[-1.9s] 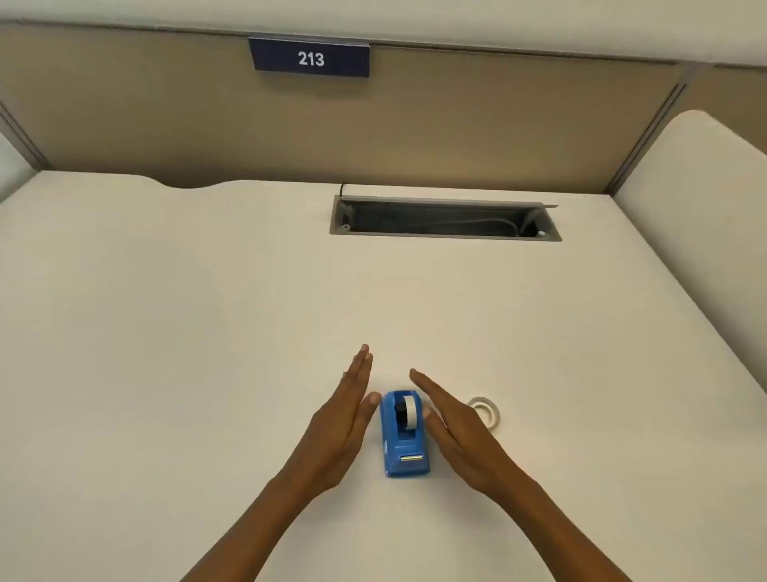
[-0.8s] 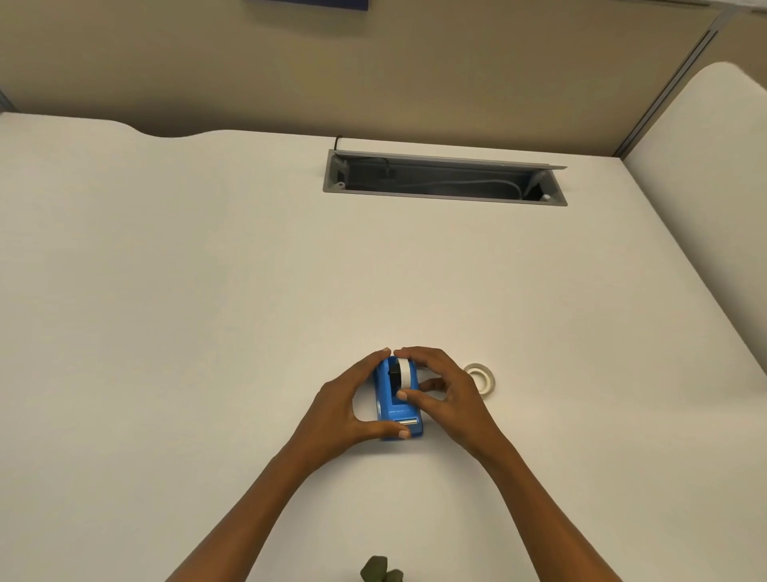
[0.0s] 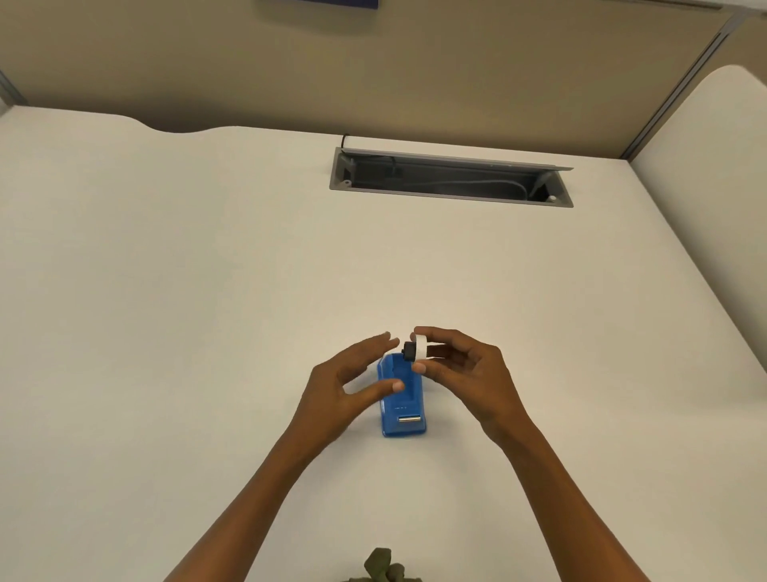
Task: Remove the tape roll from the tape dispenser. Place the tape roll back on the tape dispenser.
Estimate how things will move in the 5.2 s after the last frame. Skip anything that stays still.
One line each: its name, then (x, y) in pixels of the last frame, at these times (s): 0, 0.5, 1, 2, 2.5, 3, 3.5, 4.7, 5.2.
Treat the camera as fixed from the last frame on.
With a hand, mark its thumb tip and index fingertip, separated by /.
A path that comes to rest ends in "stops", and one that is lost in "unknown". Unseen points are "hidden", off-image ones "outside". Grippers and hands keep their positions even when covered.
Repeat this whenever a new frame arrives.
small white tape roll: (421, 348) (416, 355) (413, 353) (416, 304) (402, 301) (400, 302) stops
black dispenser spool: (410, 350) (405, 356) (401, 357) (391, 352) (388, 352) (388, 351) (387, 352) (395, 357) (395, 358)
left hand: (407, 381)/(399, 331) (405, 365)/(407, 343) (401, 360)/(403, 343) (388, 358)/(388, 340) (384, 358)/(384, 342) (384, 359)/(384, 342) (384, 360)/(383, 343) (395, 366)/(391, 347) (394, 365)/(392, 346)
right hand: (415, 365)/(417, 331) (416, 359)/(410, 339) (412, 369)/(410, 335) (409, 316)/(419, 291) (393, 313)/(406, 287) (394, 315)/(405, 290) (392, 317)/(402, 290) (459, 401)/(470, 356) (464, 393)/(472, 355)

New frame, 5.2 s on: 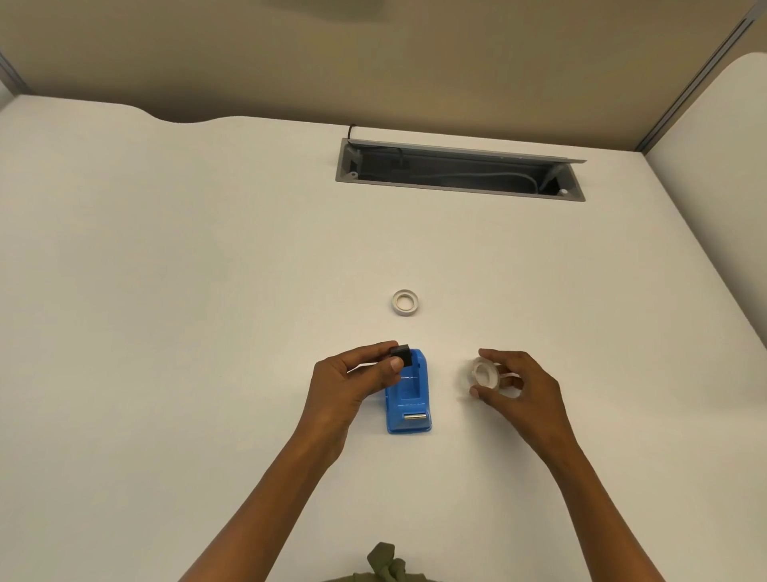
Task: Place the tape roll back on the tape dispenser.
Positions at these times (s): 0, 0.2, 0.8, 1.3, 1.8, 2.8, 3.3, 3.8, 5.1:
larger clear tape roll: (484, 376) (471, 365) (424, 366) (413, 365) (408, 367) (409, 366) (407, 364) stops
right hand: (471, 391)/(479, 353) (461, 383)/(470, 342) (430, 390)/(434, 338) (423, 389)/(426, 338) (422, 389)/(426, 340) (415, 384)/(421, 339) (410, 381)/(418, 339) (409, 380)/(412, 341) (408, 378)/(419, 355)

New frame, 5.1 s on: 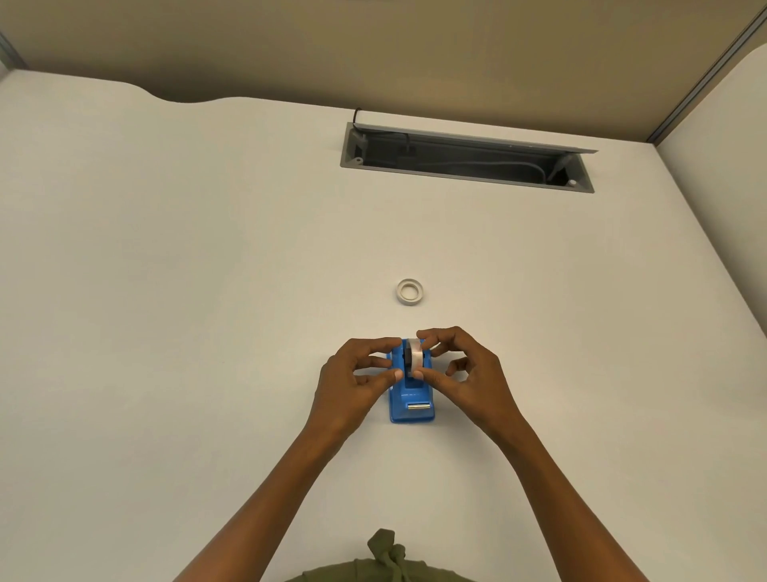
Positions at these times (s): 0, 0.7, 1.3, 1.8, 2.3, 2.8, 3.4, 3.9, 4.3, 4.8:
left hand: (402, 366)/(398, 340) (417, 374)/(411, 333) (421, 380)/(412, 335) (418, 375)/(406, 332) (419, 373)/(409, 335) (419, 371)/(410, 335) (418, 368)/(407, 327) (417, 366)/(413, 336) stops
right hand: (412, 368)/(424, 345) (417, 360)/(421, 333) (424, 365)/(420, 347) (426, 365)/(416, 343) (420, 362)/(413, 336) (428, 364)/(419, 349) (428, 356)/(416, 340) (431, 352)/(418, 330) (426, 359)/(416, 343) (427, 352)/(415, 336)

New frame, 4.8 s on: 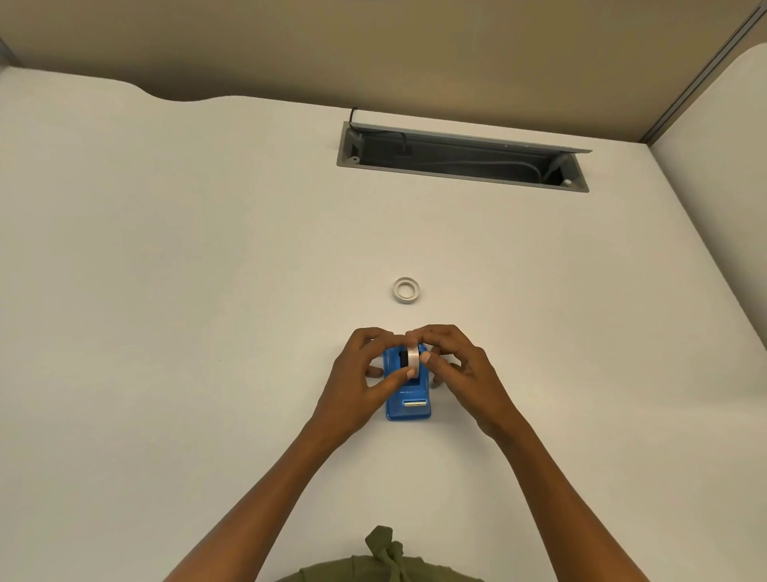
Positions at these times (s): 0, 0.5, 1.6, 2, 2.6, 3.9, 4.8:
right hand: (423, 350)/(411, 334) (425, 359)/(413, 346) (420, 361)/(412, 345) (419, 357)/(411, 335) (421, 367)/(411, 347) (414, 349)/(413, 337) (413, 367)/(411, 343)

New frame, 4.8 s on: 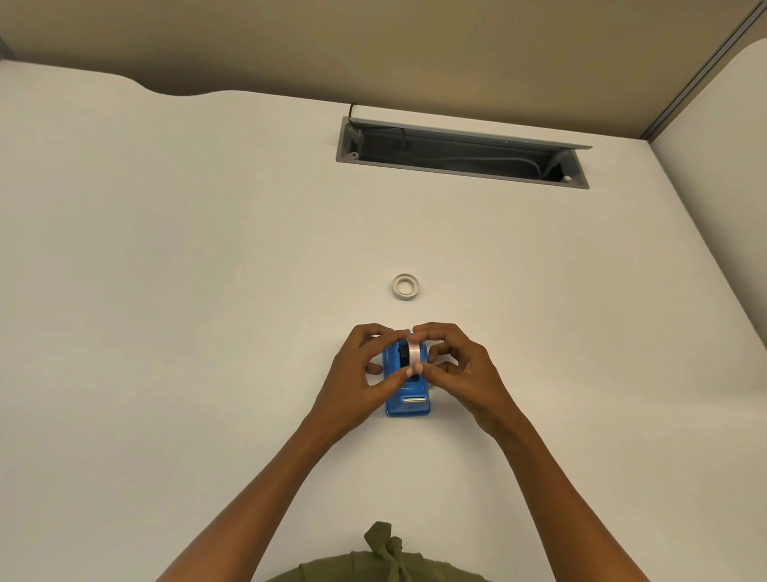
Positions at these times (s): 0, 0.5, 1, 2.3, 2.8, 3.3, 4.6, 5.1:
right hand: (412, 363)/(411, 339) (412, 340)/(412, 332) (411, 327)/(410, 330) (416, 336)/(412, 330) (424, 349)/(411, 333) (409, 342)/(409, 335) (416, 348)/(412, 332) (411, 355)/(414, 335)

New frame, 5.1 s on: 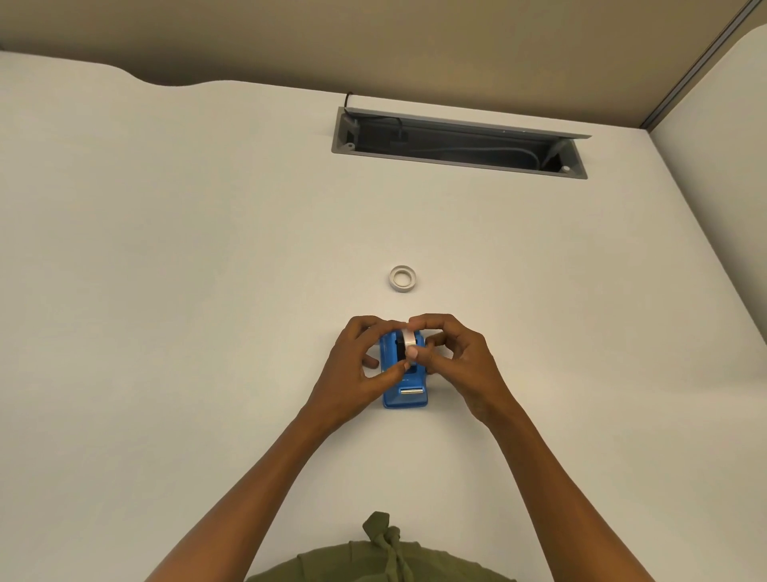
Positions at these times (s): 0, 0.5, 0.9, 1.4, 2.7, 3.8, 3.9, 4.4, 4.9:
left hand: (405, 360)/(401, 323) (406, 359)/(404, 323) (406, 359)/(402, 322) (407, 362)/(403, 323) (411, 408)/(394, 319) (411, 402)/(394, 319) (411, 401)/(394, 318) (410, 408)/(392, 316) (395, 403)/(387, 314)
right hand: (408, 346)/(410, 327) (406, 331)/(410, 326) (410, 333)/(410, 323) (406, 336)/(408, 329) (413, 372)/(409, 363) (410, 398)/(415, 391) (415, 399)/(415, 390) (432, 403)/(438, 373) (410, 404)/(427, 345)

